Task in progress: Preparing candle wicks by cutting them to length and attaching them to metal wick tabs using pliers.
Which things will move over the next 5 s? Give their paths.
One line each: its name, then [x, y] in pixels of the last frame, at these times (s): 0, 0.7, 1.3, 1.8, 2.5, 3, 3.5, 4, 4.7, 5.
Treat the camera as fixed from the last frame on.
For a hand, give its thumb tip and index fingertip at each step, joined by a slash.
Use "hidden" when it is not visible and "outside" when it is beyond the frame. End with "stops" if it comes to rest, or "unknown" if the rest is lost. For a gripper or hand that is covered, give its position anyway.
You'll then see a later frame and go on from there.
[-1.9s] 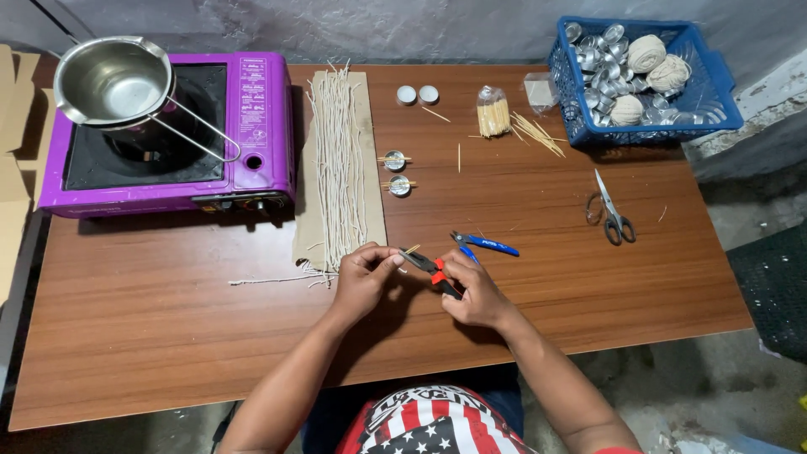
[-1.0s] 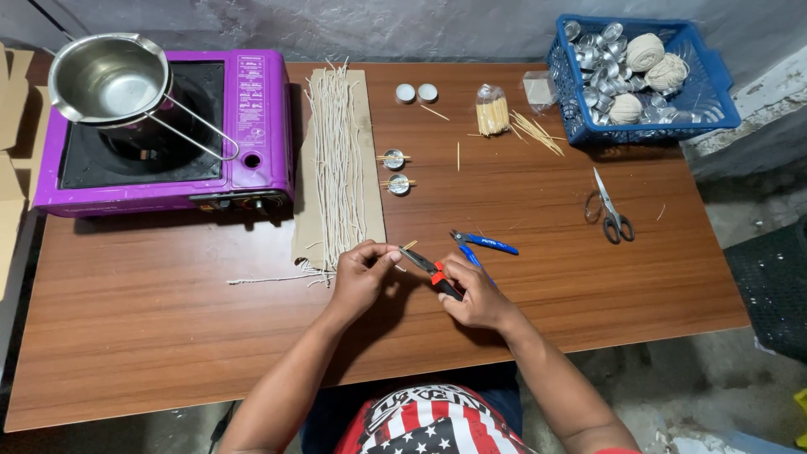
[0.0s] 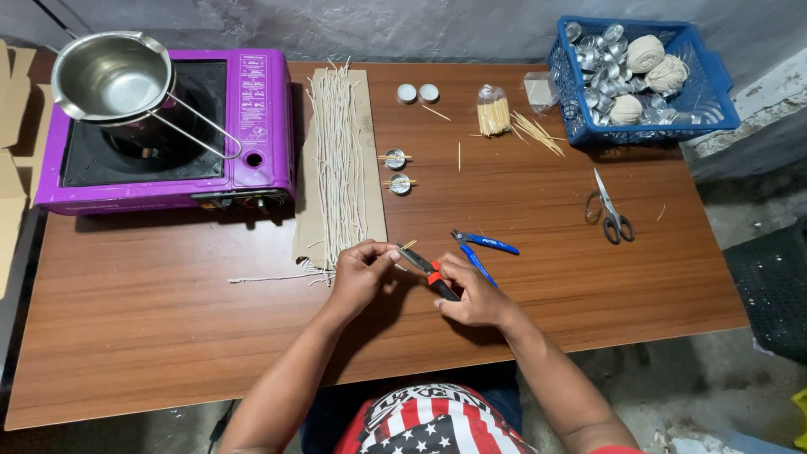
red and black needle-nose pliers: [430, 271] [431, 270] [432, 251] [428, 252] [432, 257] [442, 262] [441, 274] [486, 218] [515, 196] [515, 198]
small wooden stick wick holder: [406, 247] [408, 245] [412, 227] [410, 229] [414, 232] [414, 240] [413, 264] [410, 245] [406, 241] [401, 239]
left hand: [399, 253]/[399, 251] [404, 255]/[403, 253] [408, 237]/[405, 232] [401, 236]/[401, 233] [415, 243]/[414, 238] [410, 249]/[411, 247] [404, 270]/[406, 267] [400, 254]/[401, 249] [401, 255]/[399, 246] [397, 252]/[395, 243]
right hand: [438, 301]/[451, 289] [444, 298]/[455, 287] [441, 279]/[453, 267] [433, 282]/[448, 270] [437, 285]/[451, 274] [442, 300]/[460, 279] [447, 309]/[456, 290] [484, 251]/[498, 239] [500, 219]/[519, 219] [505, 216]/[521, 208]

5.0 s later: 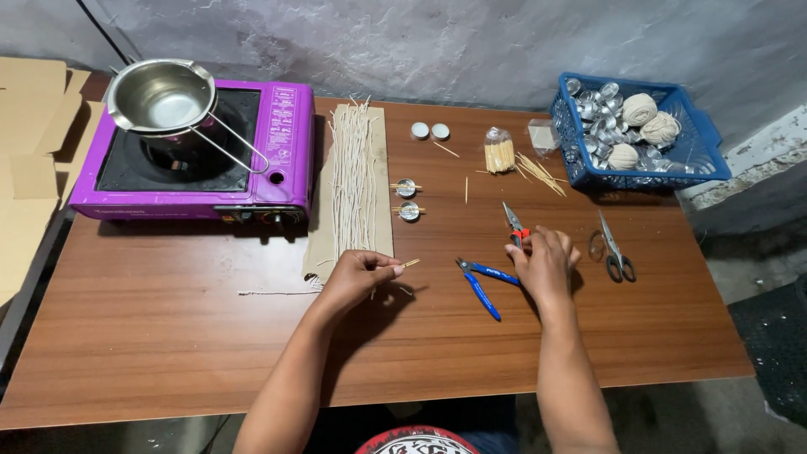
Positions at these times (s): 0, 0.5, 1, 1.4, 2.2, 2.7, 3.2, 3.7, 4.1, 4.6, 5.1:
small wooden stick wick holder: [410, 264] [420, 274] [442, 254] [444, 255] [438, 260] [433, 263] [430, 267] stops
short white wick piece: [406, 291] [406, 291] [406, 291] [407, 293] [406, 266] [409, 261] [414, 266] stops
left hand: [405, 276]/[403, 268] [418, 287]/[416, 281] [400, 290]/[402, 285] [400, 292]/[400, 292] [400, 266]/[401, 258] [407, 267]/[398, 255] [416, 273]/[399, 261] stops
right hand: [510, 252]/[525, 245] [425, 277]/[420, 271] [454, 256]/[450, 253] [456, 255]/[454, 253] [451, 260]/[448, 257] [445, 266]/[440, 262] [443, 268]/[438, 264] [443, 269]/[437, 265] stops

